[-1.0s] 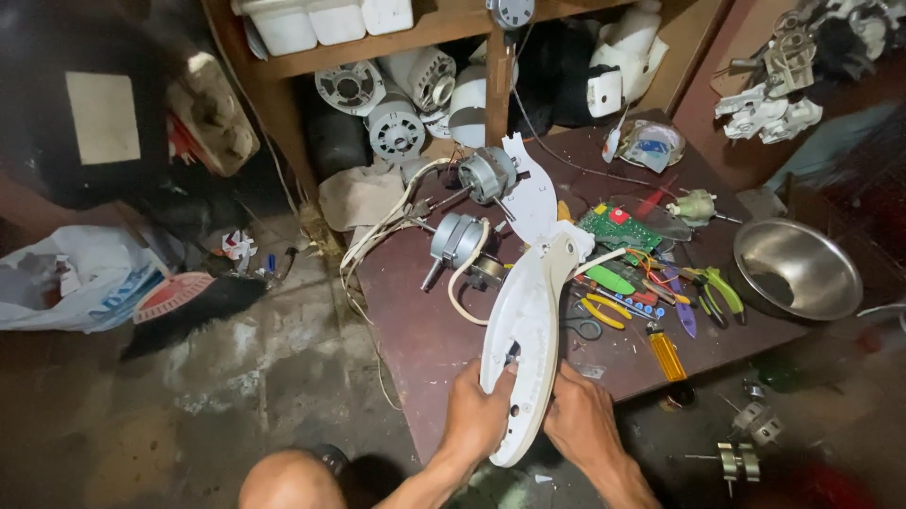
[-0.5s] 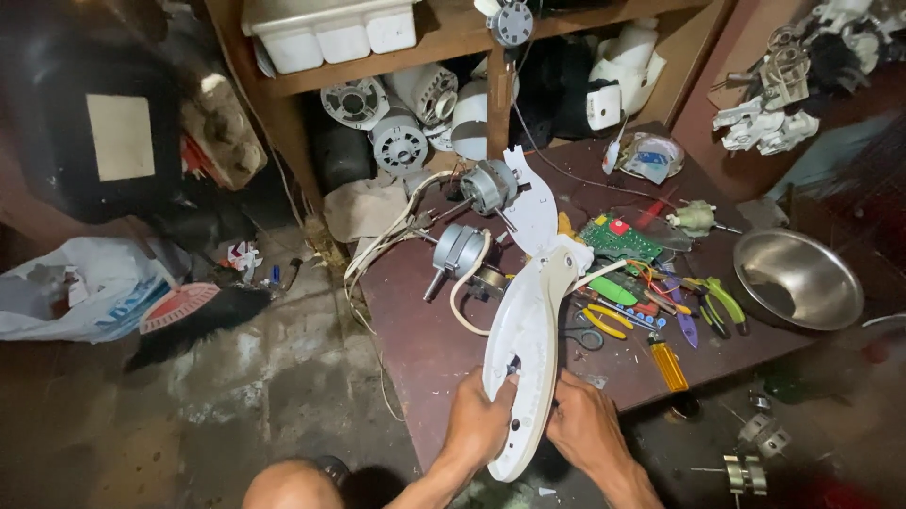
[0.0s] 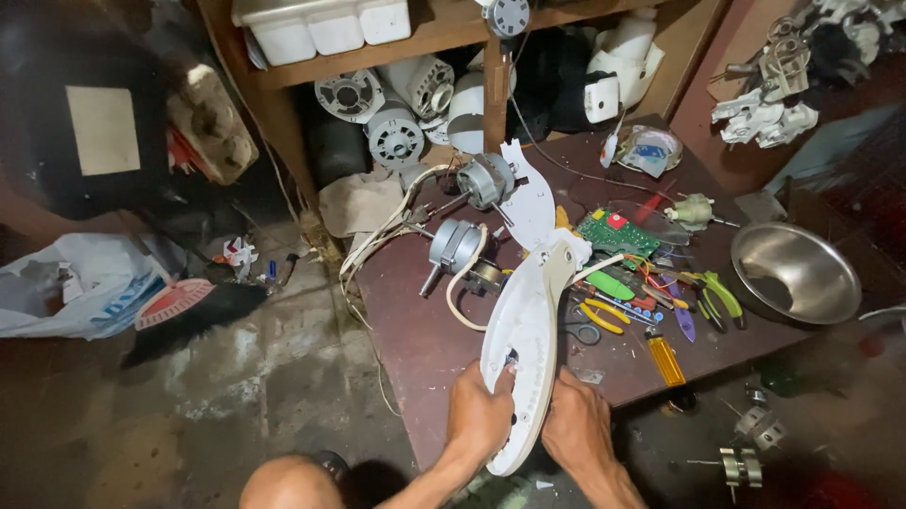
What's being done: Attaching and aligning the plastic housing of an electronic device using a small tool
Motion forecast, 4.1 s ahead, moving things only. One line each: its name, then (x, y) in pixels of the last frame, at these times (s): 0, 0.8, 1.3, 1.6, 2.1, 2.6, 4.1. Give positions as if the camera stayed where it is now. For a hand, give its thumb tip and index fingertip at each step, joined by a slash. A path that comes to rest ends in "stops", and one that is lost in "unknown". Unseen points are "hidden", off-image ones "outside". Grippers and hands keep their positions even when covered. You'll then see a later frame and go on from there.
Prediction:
white plastic fan housing: (527, 345) (510, 329) (492, 300) (511, 309) (531, 335) (526, 416) (531, 384)
small yellow utility knife: hidden (546, 378) (539, 373) (563, 379) (581, 371) (609, 395) (556, 365)
left hand: (508, 368)/(506, 370) (482, 346)/(497, 397) (474, 391)/(516, 380) (519, 397)/(517, 426) (490, 358)/(563, 375) (437, 379)/(503, 323) (525, 381)/(515, 354)
right hand: (527, 391)/(537, 392) (534, 380)/(531, 362) (544, 384)/(534, 361) (536, 380)/(537, 343) (539, 377)/(526, 367) (576, 431)/(550, 391) (562, 384)/(558, 358)

